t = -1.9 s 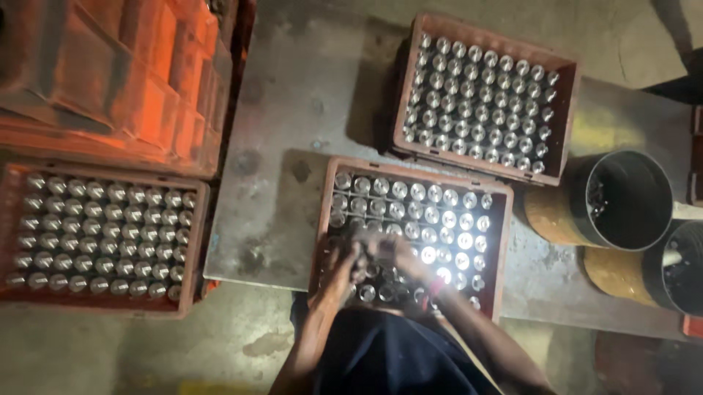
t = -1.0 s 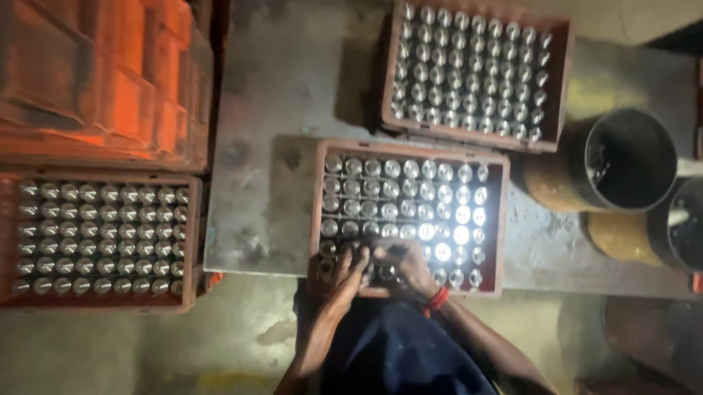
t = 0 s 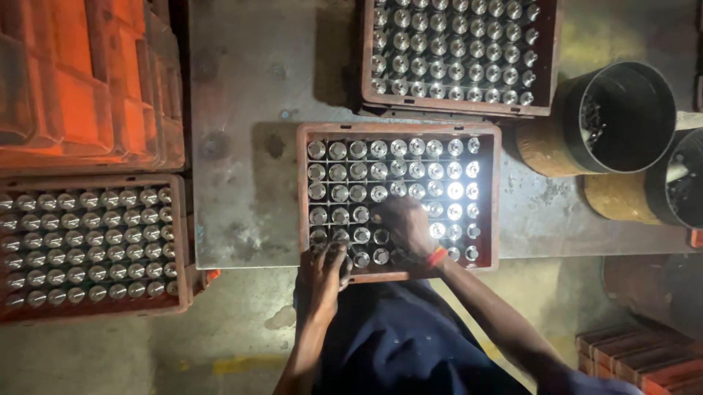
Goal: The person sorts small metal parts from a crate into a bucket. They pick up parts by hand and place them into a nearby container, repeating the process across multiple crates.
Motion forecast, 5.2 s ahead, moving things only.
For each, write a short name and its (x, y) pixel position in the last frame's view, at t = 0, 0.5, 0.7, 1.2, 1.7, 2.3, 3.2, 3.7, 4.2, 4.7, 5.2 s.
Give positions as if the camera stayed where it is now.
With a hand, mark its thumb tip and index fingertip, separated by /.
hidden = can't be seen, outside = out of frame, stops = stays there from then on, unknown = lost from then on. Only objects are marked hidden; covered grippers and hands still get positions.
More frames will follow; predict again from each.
handful of small dark metal parts: (344, 264) (317, 270) (334, 282) (346, 338) (371, 345) (423, 265) (354, 251) (357, 247) (353, 240) (361, 227) (352, 235)
left hand: (343, 247)/(346, 246) (308, 256)/(305, 248) (321, 258)/(326, 251) (332, 312)/(336, 306) (357, 324)/(359, 316) (403, 247)/(416, 235) (340, 227)/(350, 231) (345, 225)/(355, 227) (340, 215)/(352, 206) (354, 206)/(362, 211) (337, 210)/(348, 218)
right hand: (384, 213)/(379, 207) (593, 115)/(587, 115) (548, 114)/(551, 105) (518, 121)/(512, 110) (537, 112)/(540, 103) (412, 257)/(407, 253) (380, 192)/(376, 187) (385, 190)/(393, 180) (374, 172)/(377, 162) (381, 187)/(382, 178) (381, 148)/(387, 141)

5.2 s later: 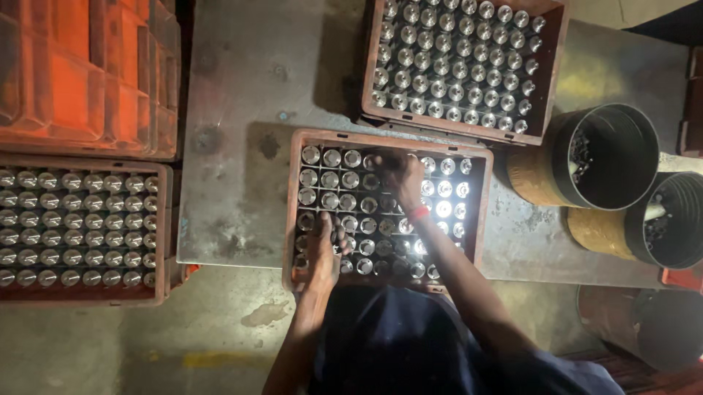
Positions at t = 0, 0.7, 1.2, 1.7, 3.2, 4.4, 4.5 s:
handful of small dark metal parts: (338, 241) (353, 256) (372, 262) (353, 257) (354, 243) (371, 252) (375, 266)
left hand: (326, 215)/(336, 224) (346, 233)/(360, 234) (374, 244)/(375, 232) (347, 233)/(357, 236) (348, 220)/(353, 221) (370, 230)/(375, 236) (379, 240)/(383, 245)
right hand: (375, 158)/(382, 152) (393, 250)/(391, 239) (381, 245)/(376, 236) (382, 224)/(384, 219) (389, 177)/(392, 169) (387, 223)/(379, 212) (383, 250)/(379, 238)

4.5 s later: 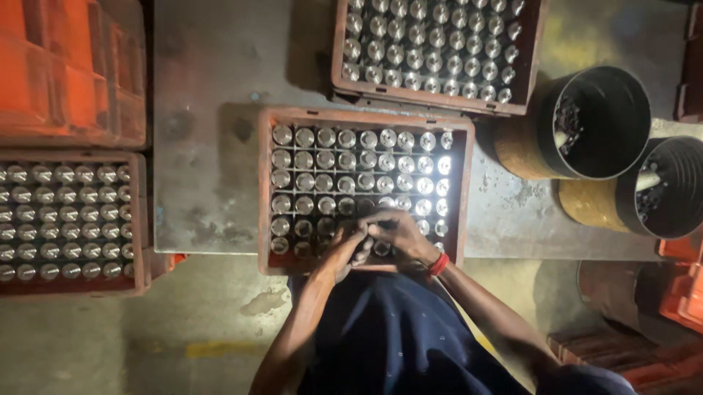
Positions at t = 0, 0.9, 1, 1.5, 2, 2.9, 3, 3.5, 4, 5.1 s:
handful of small dark metal parts: (360, 248) (363, 238) (354, 230) (366, 239) (349, 231) (355, 227) (361, 224) (343, 225) (372, 244) (355, 234)
left hand: (363, 222)/(368, 227) (357, 213)/(369, 215) (343, 213)/(357, 213) (365, 213)/(363, 199) (344, 209)/(350, 206) (349, 205)/(353, 193) (353, 198)/(348, 184) (331, 202)/(338, 205) (375, 228)/(377, 210) (358, 218)/(359, 215)
right hand: (368, 232)/(365, 220) (390, 217)/(391, 206) (389, 210)/(390, 201) (374, 222)/(371, 218) (384, 182)/(386, 173) (384, 170)/(383, 160) (368, 207)/(360, 199) (388, 136)/(393, 127) (379, 234)/(372, 228) (405, 206)/(406, 198)

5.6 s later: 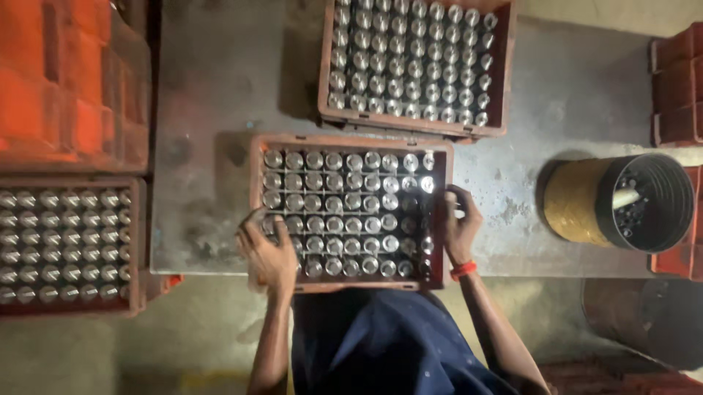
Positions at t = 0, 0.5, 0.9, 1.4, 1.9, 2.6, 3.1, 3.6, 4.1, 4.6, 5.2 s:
left hand: (280, 222)/(263, 216) (279, 191)/(270, 201) (286, 193)/(277, 202) (273, 180)/(264, 191) (263, 176)/(252, 187) (257, 178)/(248, 189) (257, 181)/(249, 195) (258, 174)/(250, 189) (254, 175)/(246, 188) (252, 174)/(243, 188) (247, 172)/(241, 183)
right hand: (447, 196)/(446, 192) (442, 188)/(449, 192) (448, 184)/(451, 191) (438, 175)/(439, 183) (429, 175)/(427, 185) (425, 177)/(420, 190) (425, 178)/(421, 190) (427, 180)/(423, 186) (429, 178)/(421, 189) (422, 180)/(420, 184) (569, 171)/(548, 155)

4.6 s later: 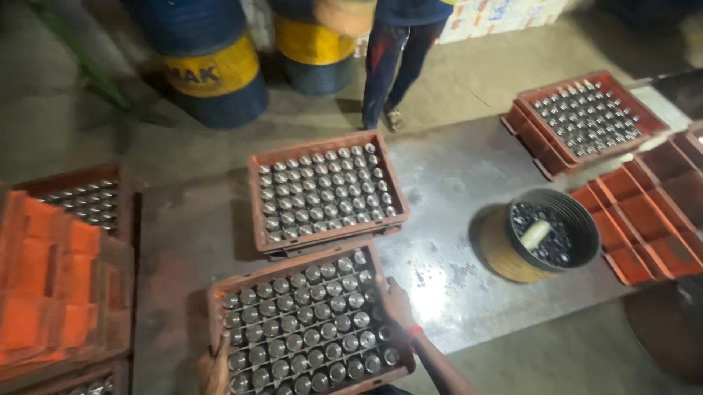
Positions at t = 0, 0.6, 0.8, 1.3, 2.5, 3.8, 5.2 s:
handful of small dark metal parts: hidden hidden hidden (456, 196) (332, 367) (337, 352) (325, 364)
left hand: (229, 326)/(226, 344) (226, 326)/(224, 340) (226, 326)/(223, 341) (221, 348)/(217, 363) (304, 357)/(313, 346) (331, 342)/(331, 325) (312, 342)/(322, 340)
right hand: (379, 278)/(384, 283) (491, 227)/(473, 221) (484, 215)/(471, 208) (446, 191)/(453, 187) (352, 290)/(347, 296) (351, 322)/(351, 314) (336, 268)/(341, 262)

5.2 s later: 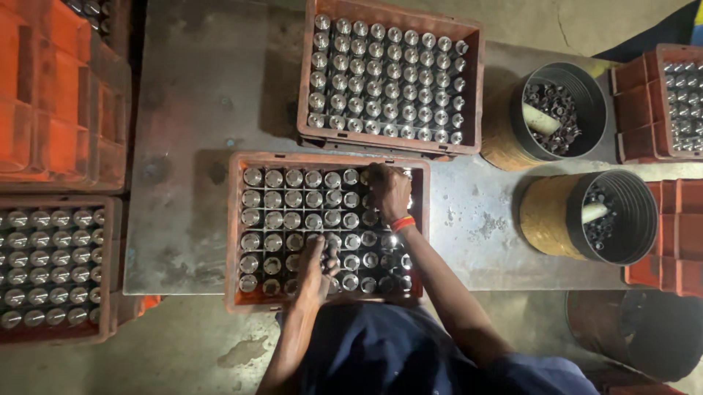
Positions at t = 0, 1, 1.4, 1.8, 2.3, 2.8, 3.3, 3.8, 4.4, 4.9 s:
handful of small dark metal parts: (330, 261) (353, 273) (360, 268) (359, 267) (355, 260) (371, 251) (364, 241) (365, 243) (373, 251) (372, 252)
left hand: (322, 238)/(332, 238) (353, 251)/(362, 247) (359, 245)/(367, 251) (360, 245)/(365, 239) (347, 241)/(354, 243) (370, 233)/(374, 234) (365, 226)/(369, 216) (357, 225)/(368, 220) (370, 229)/(379, 230) (369, 232)/(376, 233)
right hand: (367, 173)/(373, 167) (392, 259)/(386, 252) (392, 251)/(391, 242) (387, 238)/(386, 230) (398, 224)/(390, 215) (388, 228)/(383, 217) (386, 204)/(382, 196) (392, 179)/(393, 170) (405, 236)/(404, 226) (407, 234)/(410, 226)

